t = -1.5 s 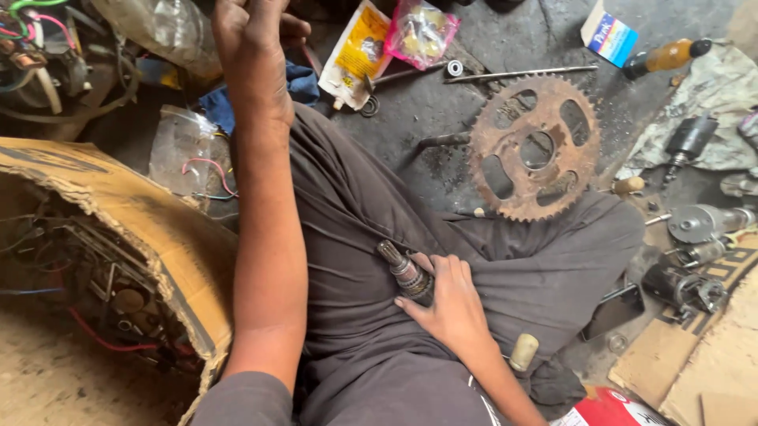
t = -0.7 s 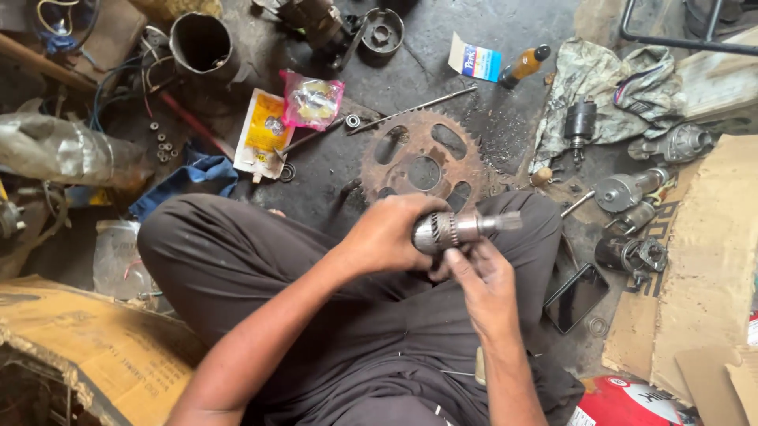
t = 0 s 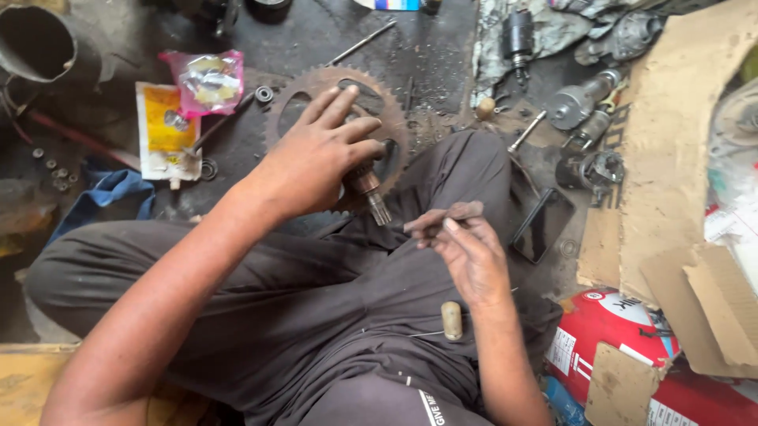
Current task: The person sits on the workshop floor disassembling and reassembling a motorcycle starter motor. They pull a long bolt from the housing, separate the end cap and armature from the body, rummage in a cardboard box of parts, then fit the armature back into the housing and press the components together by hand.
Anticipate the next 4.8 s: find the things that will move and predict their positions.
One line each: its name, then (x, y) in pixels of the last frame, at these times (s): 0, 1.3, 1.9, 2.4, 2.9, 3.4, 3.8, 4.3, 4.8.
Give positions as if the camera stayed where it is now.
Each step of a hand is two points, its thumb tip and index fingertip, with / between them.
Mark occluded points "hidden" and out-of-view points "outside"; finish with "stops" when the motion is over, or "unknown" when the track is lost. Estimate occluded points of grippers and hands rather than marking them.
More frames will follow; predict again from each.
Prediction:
starter motor armature: (359, 175) hidden hidden (337, 123) hidden hidden hidden hidden hidden
strip of sandpaper: (452, 214) hidden hidden hidden (221, 162) (107, 216) (116, 215) (88, 224) (109, 208)
T-handle socket wrench: hidden hidden hidden hidden hidden (103, 374) (103, 374) (103, 374) (116, 344)

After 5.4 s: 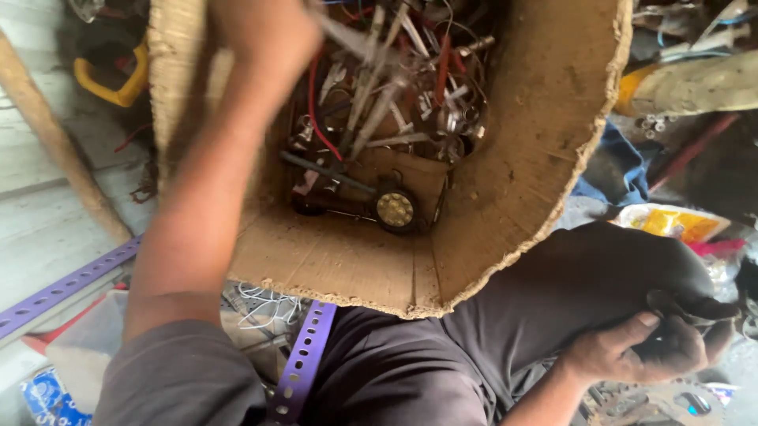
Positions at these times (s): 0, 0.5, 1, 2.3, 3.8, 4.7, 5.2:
starter motor armature: outside outside outside outside outside outside (604, 421)
strip of sandpaper: (692, 308) (692, 304) (684, 319) (721, 293) outside (536, 419) outside
T-handle socket wrench: (377, 112) (451, 57) (412, 81) (406, 104) hidden hidden hidden
left hand: (327, 29)/(326, 25) (441, 101)/(476, 73) (357, 95)/(352, 85) (396, 81)/(387, 74) outside outside outside/(616, 404)
right hand: (658, 320)/(675, 321) (655, 318)/(671, 320) (658, 327)/(673, 331) (681, 302)/(701, 302) outside (540, 415)/(539, 421) (536, 425)/outside

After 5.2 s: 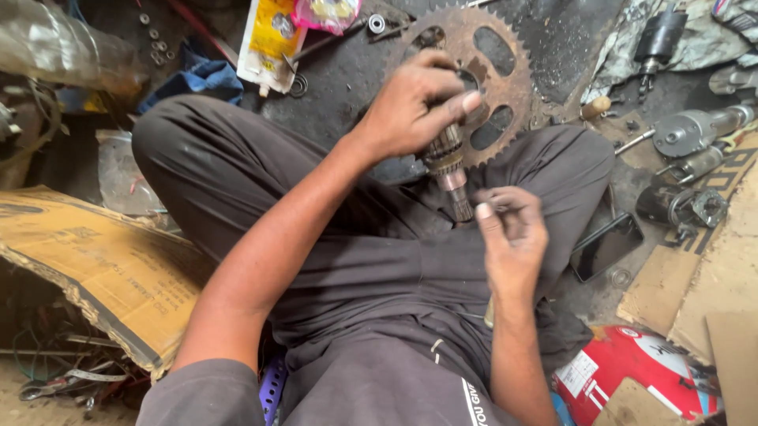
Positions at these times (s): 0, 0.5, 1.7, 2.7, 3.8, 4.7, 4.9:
starter motor armature: (443, 151) (443, 150) (441, 152) (458, 154) (458, 160) (471, 170) (474, 168)
strip of sandpaper: (495, 204) (446, 190) (448, 190) (460, 186) (453, 197) (485, 178) (478, 190)
large rusty sprocket: (459, 85) (459, 85) (458, 94) (437, 74) stops
left hand: (475, 102)/(457, 116) (478, 96)/(459, 114) (466, 21)/(453, 3) (494, 102)/(471, 117) (483, 142)/(482, 130) (490, 126)/(489, 120) (491, 124)/(488, 119)
right hand: (483, 208)/(498, 200) (442, 197)/(450, 187) (441, 203)/(463, 196) (458, 191)/(477, 180) (444, 196)/(467, 187) (483, 192)/(483, 186) (474, 195)/(489, 181)

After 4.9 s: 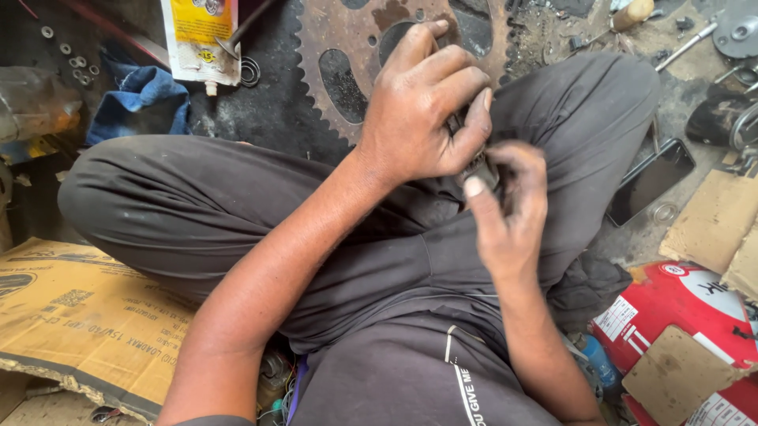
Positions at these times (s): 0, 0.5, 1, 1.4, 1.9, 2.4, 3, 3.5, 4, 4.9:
starter motor armature: (469, 160) (463, 133) (461, 127) (461, 130) (468, 163) (468, 163) (471, 152) (460, 152) stops
strip of sandpaper: (481, 173) (478, 173) (474, 171) (463, 170) (462, 178) (457, 178) (468, 175) (465, 179) (451, 191) (464, 175)
right hand: (476, 181)/(493, 158) (467, 179)/(483, 173) (475, 170)/(481, 173) (481, 163)/(486, 168) (484, 152)/(485, 163) (484, 151)/(484, 162) (455, 181)/(478, 173) (464, 171)/(479, 174) (479, 156)/(486, 167) (481, 167)/(489, 175)

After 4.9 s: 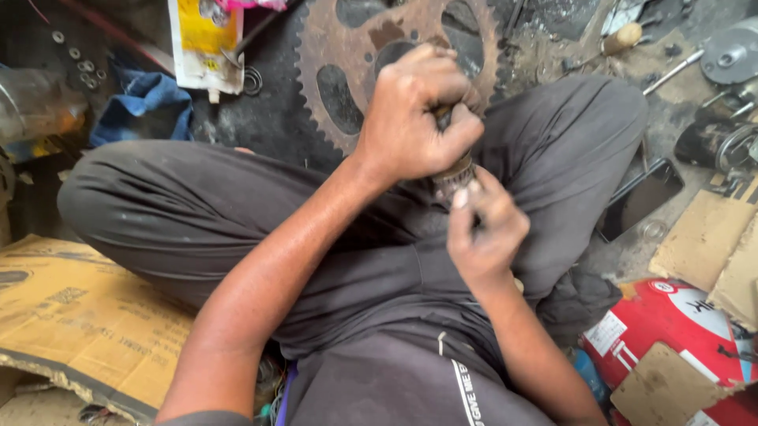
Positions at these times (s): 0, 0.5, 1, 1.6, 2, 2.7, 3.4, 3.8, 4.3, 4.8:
right hand: (471, 182)/(479, 189) (465, 181)/(475, 189) (465, 179)/(470, 182) (478, 185)/(482, 192) (466, 193)/(474, 195) (468, 190)/(479, 193) (473, 188)/(485, 194) (475, 185)/(484, 194) (457, 199)/(473, 193) (465, 181)/(476, 181)

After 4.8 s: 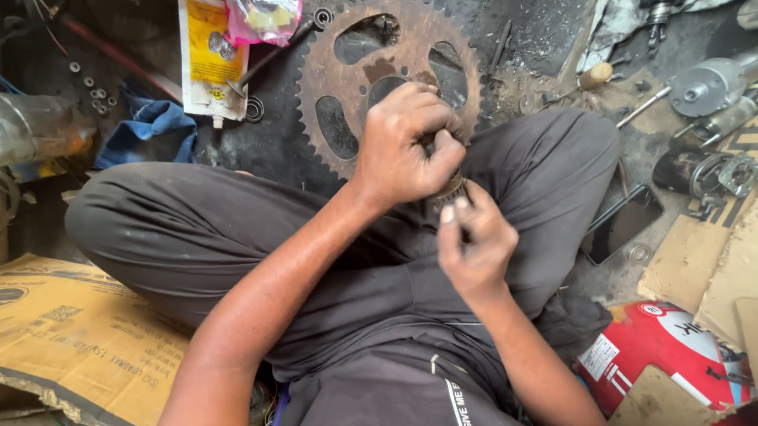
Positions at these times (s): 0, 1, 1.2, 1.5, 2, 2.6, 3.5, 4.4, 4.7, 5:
strip of sandpaper: (450, 201) (450, 205) (445, 213) (445, 212) (443, 208) (438, 212) (435, 221) (437, 217) stops
right hand: (454, 202)/(464, 202) (465, 205)/(476, 214) (463, 196)/(474, 208) (459, 198)/(471, 208) (462, 201)/(472, 207) (460, 199)/(469, 201) (454, 209)/(468, 210) stops

